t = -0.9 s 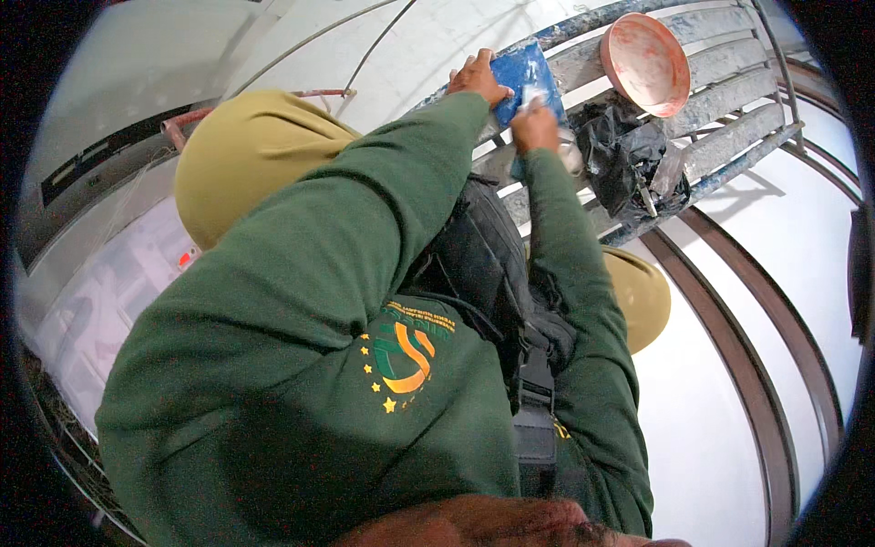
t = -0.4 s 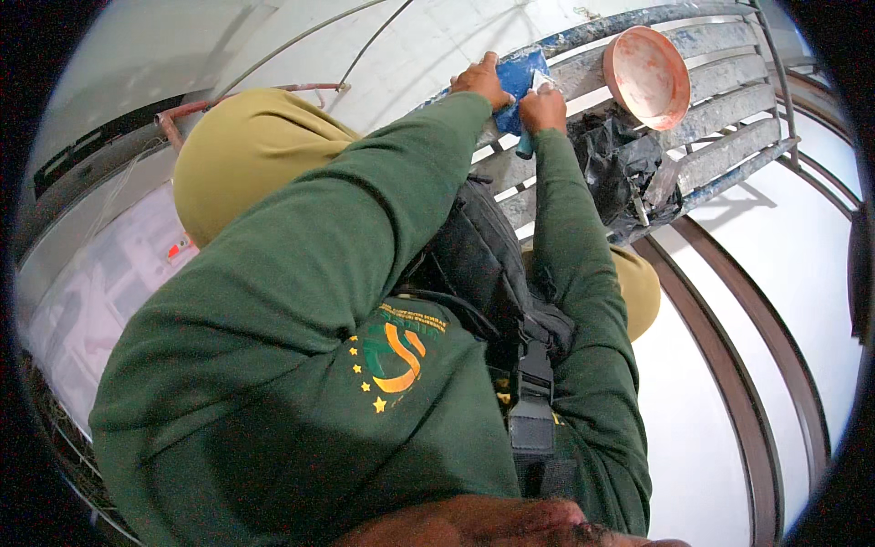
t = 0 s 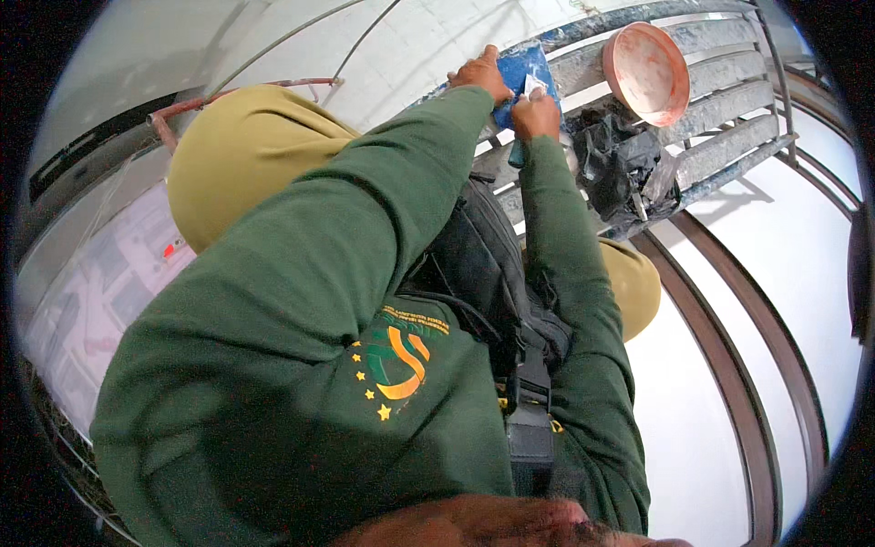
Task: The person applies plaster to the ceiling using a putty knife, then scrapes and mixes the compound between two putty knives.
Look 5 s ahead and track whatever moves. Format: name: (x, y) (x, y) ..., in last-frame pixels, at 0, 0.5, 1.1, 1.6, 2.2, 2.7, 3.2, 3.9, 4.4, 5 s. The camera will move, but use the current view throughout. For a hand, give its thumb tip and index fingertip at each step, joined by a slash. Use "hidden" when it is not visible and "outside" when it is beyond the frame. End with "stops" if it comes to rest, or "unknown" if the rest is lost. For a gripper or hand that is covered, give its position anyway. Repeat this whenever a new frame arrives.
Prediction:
wide blue plastic scraper: (524, 82) (520, 78) (507, 74) (514, 72) (510, 68) (518, 71) (522, 70) (537, 44) (598, 47) (657, 118)
metal putty knife with teal handle: (526, 115) (524, 109) (512, 131) (521, 120) (519, 116) (542, 114) (526, 119) (548, 65) (600, 87) (713, 295)
left hand: (508, 96)/(489, 59) (507, 91)/(485, 60) (490, 74)/(453, 60) (498, 77)/(469, 57) (490, 73)/(463, 56) (499, 75)/(469, 53) (499, 71)/(485, 63) (512, 20)/(511, 14) (587, 22)/(590, 11) (655, 45)/(665, 55)
right hand: (521, 98)/(533, 100) (521, 94)/(529, 94) (511, 113)/(520, 115) (515, 100)/(525, 102) (519, 100)/(528, 101) (542, 98)/(550, 98) (515, 112)/(521, 98) (536, 55)/(547, 34) (605, 59)/(624, 43) (736, 285)/(762, 246)

